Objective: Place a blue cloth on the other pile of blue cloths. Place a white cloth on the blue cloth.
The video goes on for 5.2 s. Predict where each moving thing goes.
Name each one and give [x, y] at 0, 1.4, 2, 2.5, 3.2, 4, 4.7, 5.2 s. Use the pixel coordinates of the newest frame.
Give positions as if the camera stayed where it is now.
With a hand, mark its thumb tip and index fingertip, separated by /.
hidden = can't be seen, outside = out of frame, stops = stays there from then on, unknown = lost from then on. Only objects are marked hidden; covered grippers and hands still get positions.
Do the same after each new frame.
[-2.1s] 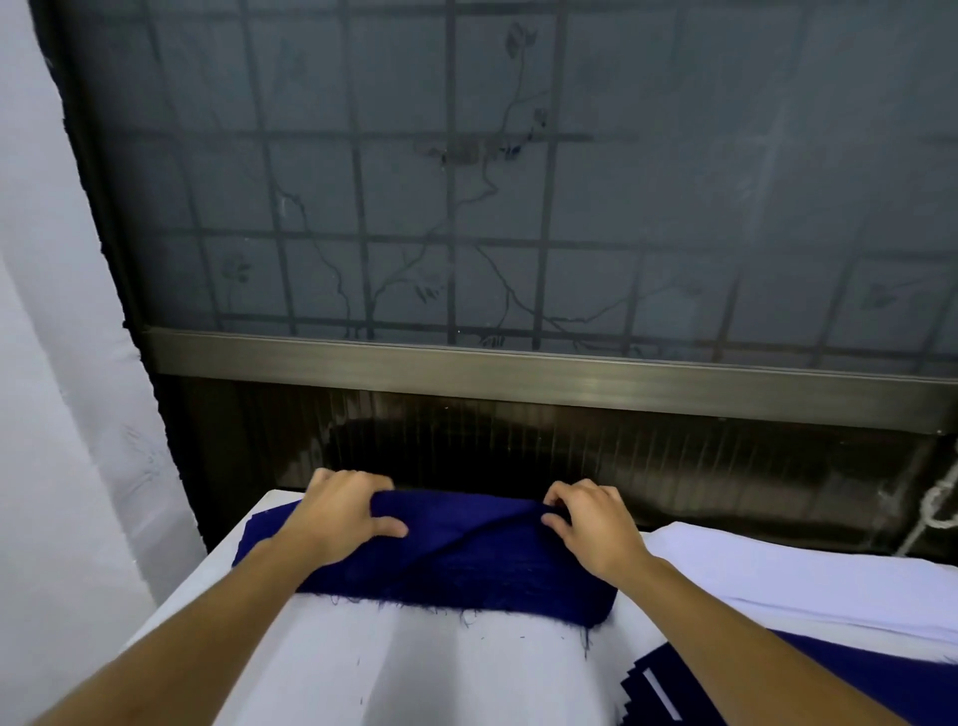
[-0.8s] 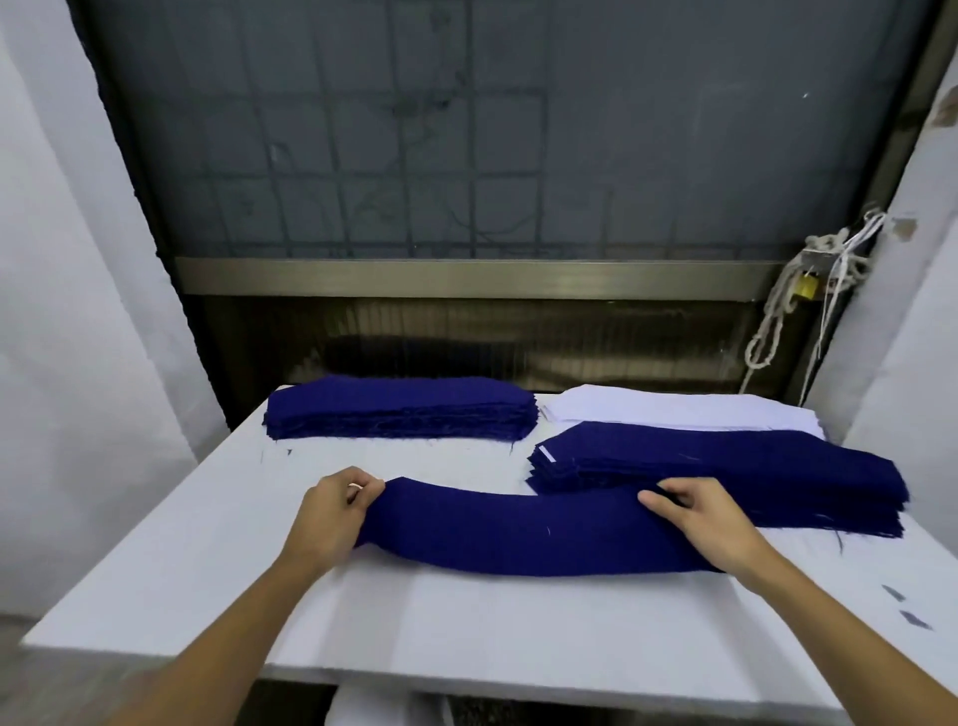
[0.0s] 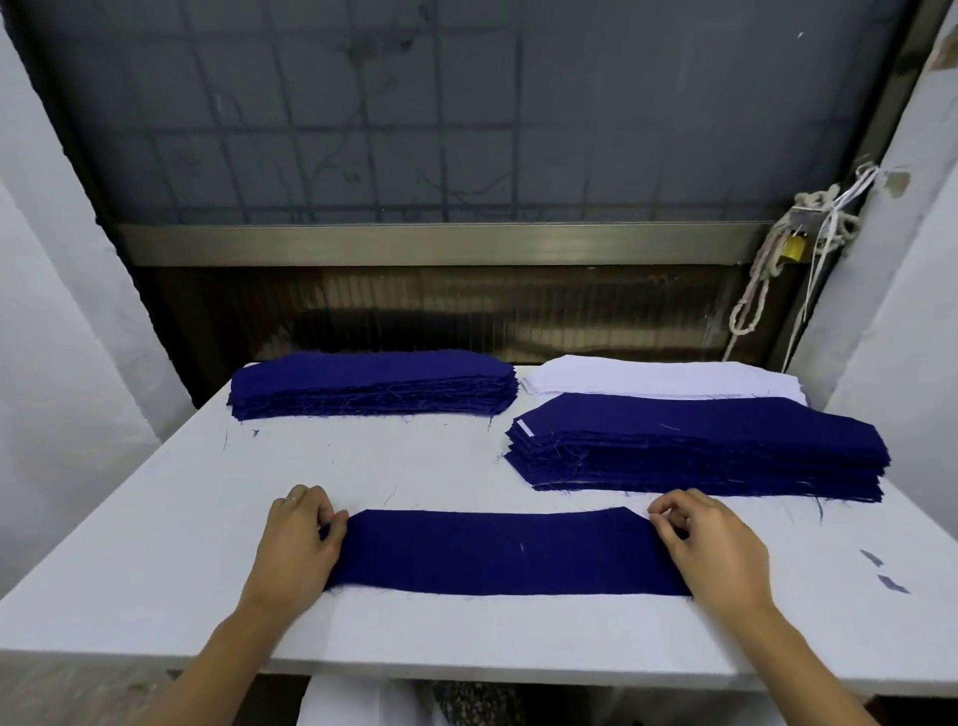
blue cloth piece: [501, 552] hidden hidden hidden hidden [507, 572] stops
white cloth piece: [663, 377] [682, 377] [681, 377] [685, 370] [556, 322] [498, 466] [499, 548] [500, 548]
left hand: [334, 515]/[326, 534] [558, 364]/[549, 366] [560, 354]/[556, 353] [588, 337]/[588, 340] [446, 256]/[453, 276] [338, 410]/[344, 418] [331, 514]/[338, 515] [330, 528]/[344, 516]
right hand: [657, 518]/[654, 520] [617, 374]/[621, 377] [618, 372]/[623, 372] [604, 344]/[611, 318] [624, 325]/[631, 333] [623, 425]/[613, 431] [644, 523]/[638, 516] [661, 526]/[648, 523]

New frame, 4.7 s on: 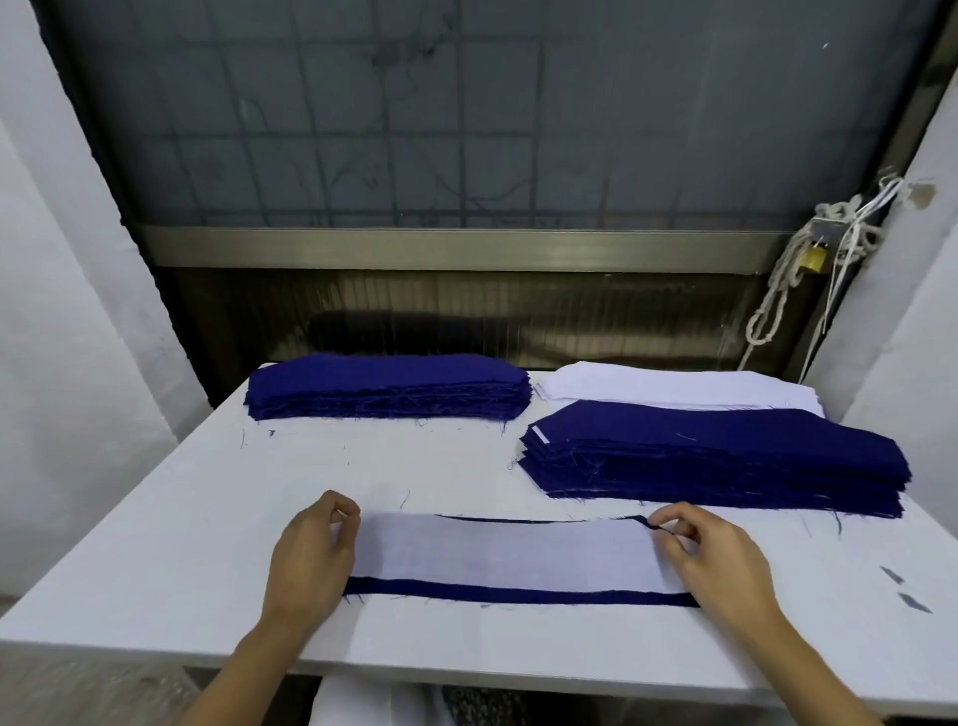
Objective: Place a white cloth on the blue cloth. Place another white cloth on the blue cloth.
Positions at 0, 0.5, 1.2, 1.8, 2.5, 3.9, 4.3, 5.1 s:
white cloth piece: [681, 388] [681, 388] [681, 388] [693, 383] [640, 364] [517, 496] [513, 549] [514, 553]
left hand: [347, 518]/[354, 519] [346, 532]/[359, 519] [547, 349]/[545, 356] [579, 362]/[569, 362] [579, 306]/[578, 319] [361, 457]/[358, 473] [360, 514]/[352, 529] [354, 524]/[356, 525]
right hand: [660, 534]/[654, 528] [677, 538]/[663, 535] [638, 374]/[634, 372] [621, 380]/[625, 384] [615, 341]/[616, 347] [644, 484]/[642, 469] [651, 535]/[645, 523] [668, 542]/[654, 544]

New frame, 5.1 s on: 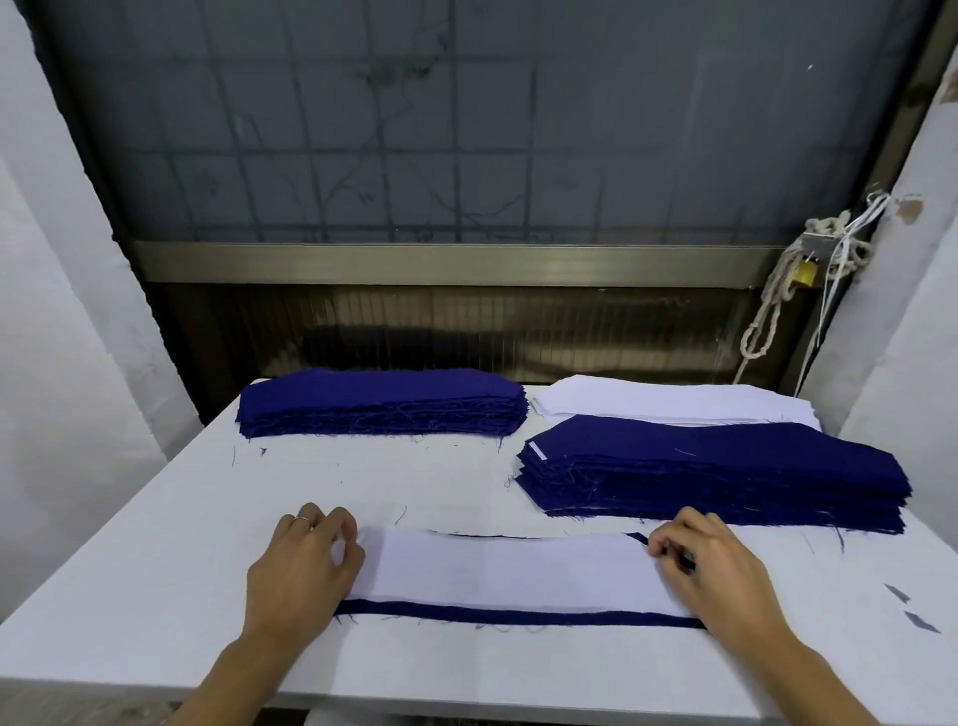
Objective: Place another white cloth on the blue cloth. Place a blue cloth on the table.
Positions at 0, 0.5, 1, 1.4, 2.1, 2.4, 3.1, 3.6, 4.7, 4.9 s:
blue cloth piece: [383, 388] [383, 388] [383, 388] [388, 380] [394, 381] [404, 338] [482, 454] [503, 563] [501, 569] [487, 571]
left hand: [347, 545]/[349, 547] [354, 389]/[352, 388] [368, 391]/[360, 393] [369, 396]/[363, 398] [318, 372]/[319, 368] [284, 310]/[289, 317] [322, 415]/[328, 430] [346, 525]/[336, 542] [359, 540]/[346, 548] [343, 543]/[349, 516]
right hand: [668, 560]/[655, 563] [551, 403]/[540, 408] [466, 368]/[460, 368] [412, 371]/[408, 359] [470, 357]/[471, 356] [511, 317]/[510, 323] [611, 429]/[606, 438] [647, 526]/[649, 520] [659, 565]/[663, 545] [670, 561]/[651, 550]

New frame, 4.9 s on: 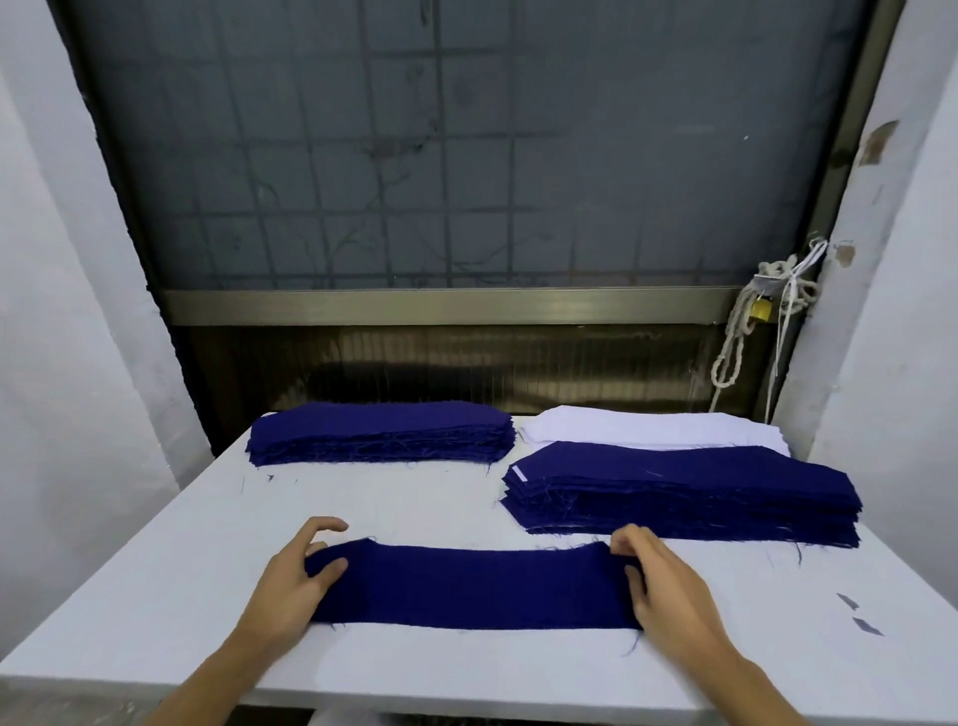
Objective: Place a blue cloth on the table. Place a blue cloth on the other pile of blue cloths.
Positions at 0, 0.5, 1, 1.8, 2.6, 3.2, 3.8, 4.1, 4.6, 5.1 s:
blue cloth piece: [476, 588] [589, 450] [655, 475] [681, 469] stops
blue cloth piece: [380, 418] [380, 418] [380, 418] [380, 418] [380, 418] [387, 399] [417, 387] [425, 382] [472, 423] [502, 563]
left hand: [341, 556]/[348, 530] [475, 417]/[475, 412] [541, 453]/[547, 448] [451, 394]/[453, 394] [404, 411]/[405, 411] [415, 408]/[419, 394] [365, 394]/[367, 389] [350, 373]/[356, 375] [356, 393]/[358, 400] [358, 530]/[364, 541]
right hand: [639, 571]/[618, 559] [751, 447]/[713, 445] [795, 450]/[776, 450] [597, 392]/[601, 400] [458, 410]/[458, 387] [431, 406]/[422, 393] [485, 387]/[486, 388] [519, 384]/[521, 373] [586, 408]/[577, 399] [619, 530]/[607, 520]

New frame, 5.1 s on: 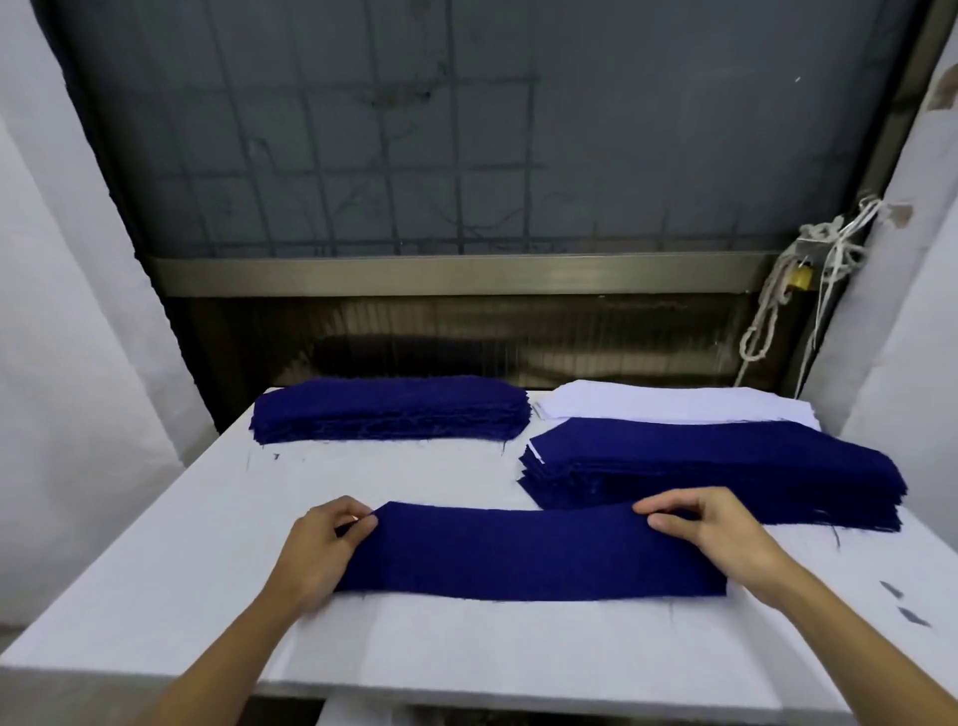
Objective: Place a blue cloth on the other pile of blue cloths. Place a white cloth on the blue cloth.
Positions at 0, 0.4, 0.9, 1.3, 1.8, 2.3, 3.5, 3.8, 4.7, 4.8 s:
blue cloth piece: [524, 554] [521, 577] [523, 578] [522, 577] [523, 593] stops
white cloth piece: [675, 401] [675, 401] [675, 401] [675, 401] [675, 401] [675, 401] [678, 388] [606, 355] [523, 369] [519, 373]
left hand: [369, 517]/[376, 529] [373, 540]/[375, 549] [372, 548]/[373, 550] [371, 554]/[372, 544] [482, 430]/[475, 422] [570, 379]/[563, 386] [588, 348]/[585, 356] [570, 327]/[563, 336] [372, 342]/[378, 357] [363, 353]/[368, 369]
right hand: [648, 518]/[635, 508] [674, 543]/[663, 538] [680, 548]/[670, 542] [684, 561]/[673, 552] [672, 444]/[659, 437] [628, 387]/[626, 387] [595, 357]/[594, 348] [606, 357]/[608, 361] [637, 356]/[633, 366] [645, 353]/[635, 361]

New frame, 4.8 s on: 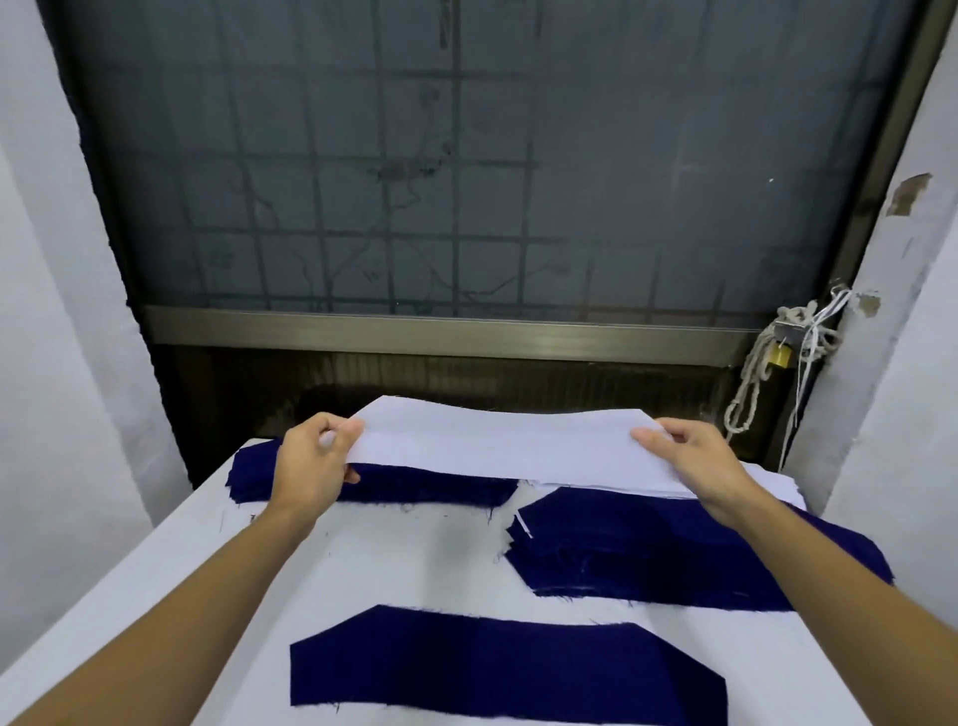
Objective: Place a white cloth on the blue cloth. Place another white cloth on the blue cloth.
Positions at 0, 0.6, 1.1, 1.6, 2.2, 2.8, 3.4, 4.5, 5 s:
white cloth piece: [510, 446] [501, 623] [505, 661] stops
white cloth piece: [763, 484] [763, 484] [763, 484] [763, 484] [763, 484] [763, 484] [763, 484] [636, 436] [569, 392]
left hand: [353, 419]/[357, 436] [339, 582]/[341, 592] [338, 625]/[338, 623] [336, 632]/[336, 618] [372, 569]/[370, 542] [549, 441]/[543, 443] [562, 456]/[552, 451] [570, 403]/[569, 418] [461, 352]/[467, 375]
right hand: [635, 430]/[625, 437] [649, 597]/[654, 629] [649, 638]/[647, 627] [672, 645]/[653, 636] [671, 582]/[659, 573] [621, 456]/[621, 456] [608, 456]/[607, 459] [607, 438]/[613, 447] [626, 432]/[639, 439]

